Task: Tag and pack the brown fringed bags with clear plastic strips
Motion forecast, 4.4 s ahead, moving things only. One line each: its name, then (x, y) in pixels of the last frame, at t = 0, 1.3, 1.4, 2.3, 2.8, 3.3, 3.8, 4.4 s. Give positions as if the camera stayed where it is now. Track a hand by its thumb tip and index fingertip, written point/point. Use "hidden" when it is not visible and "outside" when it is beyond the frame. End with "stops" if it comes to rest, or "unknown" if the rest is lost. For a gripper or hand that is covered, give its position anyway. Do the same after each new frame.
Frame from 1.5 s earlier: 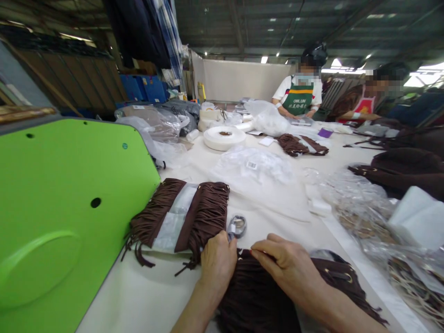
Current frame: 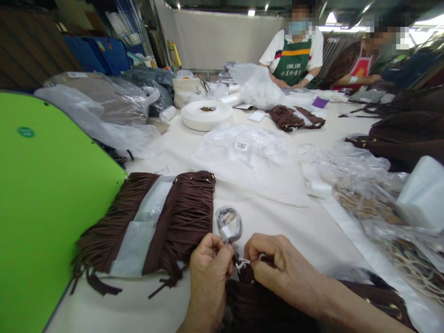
brown fringed bag with plastic strip: (312, 314) (305, 312) (307, 311) (302, 305) (299, 317) (301, 319) (307, 321) (306, 330)
left hand: (233, 242)/(223, 254) (226, 244)/(222, 258) (225, 244)/(221, 258) (226, 248)/(222, 256) (223, 253)/(221, 261) (222, 286)/(232, 282) (213, 289)/(225, 289) (179, 299)/(191, 313)
right hand: (259, 267)/(254, 272) (251, 263)/(251, 268) (251, 263)/(252, 269) (245, 263)/(246, 272) (239, 269)/(240, 282) (238, 271)/(237, 284) (239, 272)/(224, 280) (222, 281)/(223, 289)

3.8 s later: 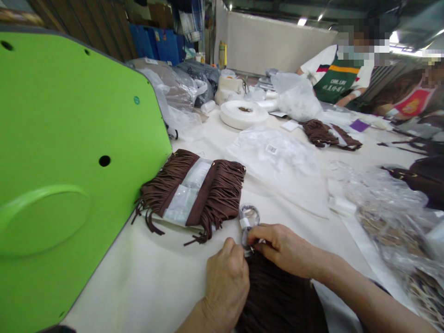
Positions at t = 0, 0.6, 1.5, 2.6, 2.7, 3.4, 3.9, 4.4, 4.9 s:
paper hang tag with string: hidden hidden (231, 232) (261, 233) (262, 233) (282, 227) (266, 311) (252, 288) (240, 280)
left hand: (233, 256)/(242, 260) (219, 246)/(225, 259) (244, 242)/(242, 250) (232, 252)/(232, 249) (233, 252)/(233, 250) (247, 263)/(241, 257) (245, 284)/(238, 279) outside/(255, 313) outside/(250, 285)
right hand: (261, 247)/(246, 249) (248, 248)/(246, 255) (248, 242)/(251, 252) (270, 241)/(252, 219) (269, 241)/(252, 219) (278, 224)/(277, 222) (267, 307)/(258, 292) (250, 285)/(257, 278) (249, 300)/(245, 280)

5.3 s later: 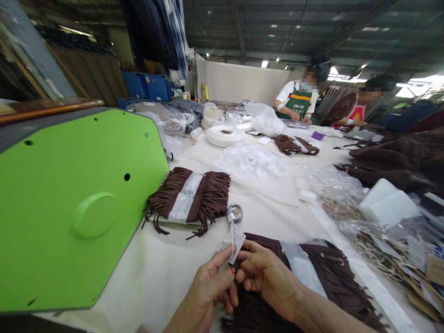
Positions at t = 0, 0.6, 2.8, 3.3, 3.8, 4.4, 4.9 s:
brown fringed bag with plastic strip: (298, 282) (298, 282) (294, 275) (292, 279) (290, 293) (293, 296) (293, 298)
paper hang tag with string: (234, 245) (220, 245) hidden hidden hidden hidden hidden
left hand: (236, 266)/(235, 248) (221, 260)/(219, 252) (271, 242)/(275, 238) unknown
right hand: (243, 270)/(233, 249) (248, 259)/(241, 245) unknown

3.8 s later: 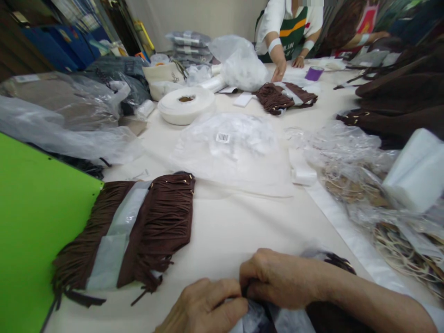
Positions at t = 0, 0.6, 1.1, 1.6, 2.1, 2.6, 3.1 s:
brown fringed bag with plastic strip: (288, 310) (295, 321) (293, 325) (295, 320) (295, 321) outside outside
right hand: (257, 296)/(242, 302) (256, 294)/(242, 300) (256, 292)/(244, 299) (256, 290)/(247, 296) (254, 281)/(248, 293) (275, 296)/(270, 287) outside

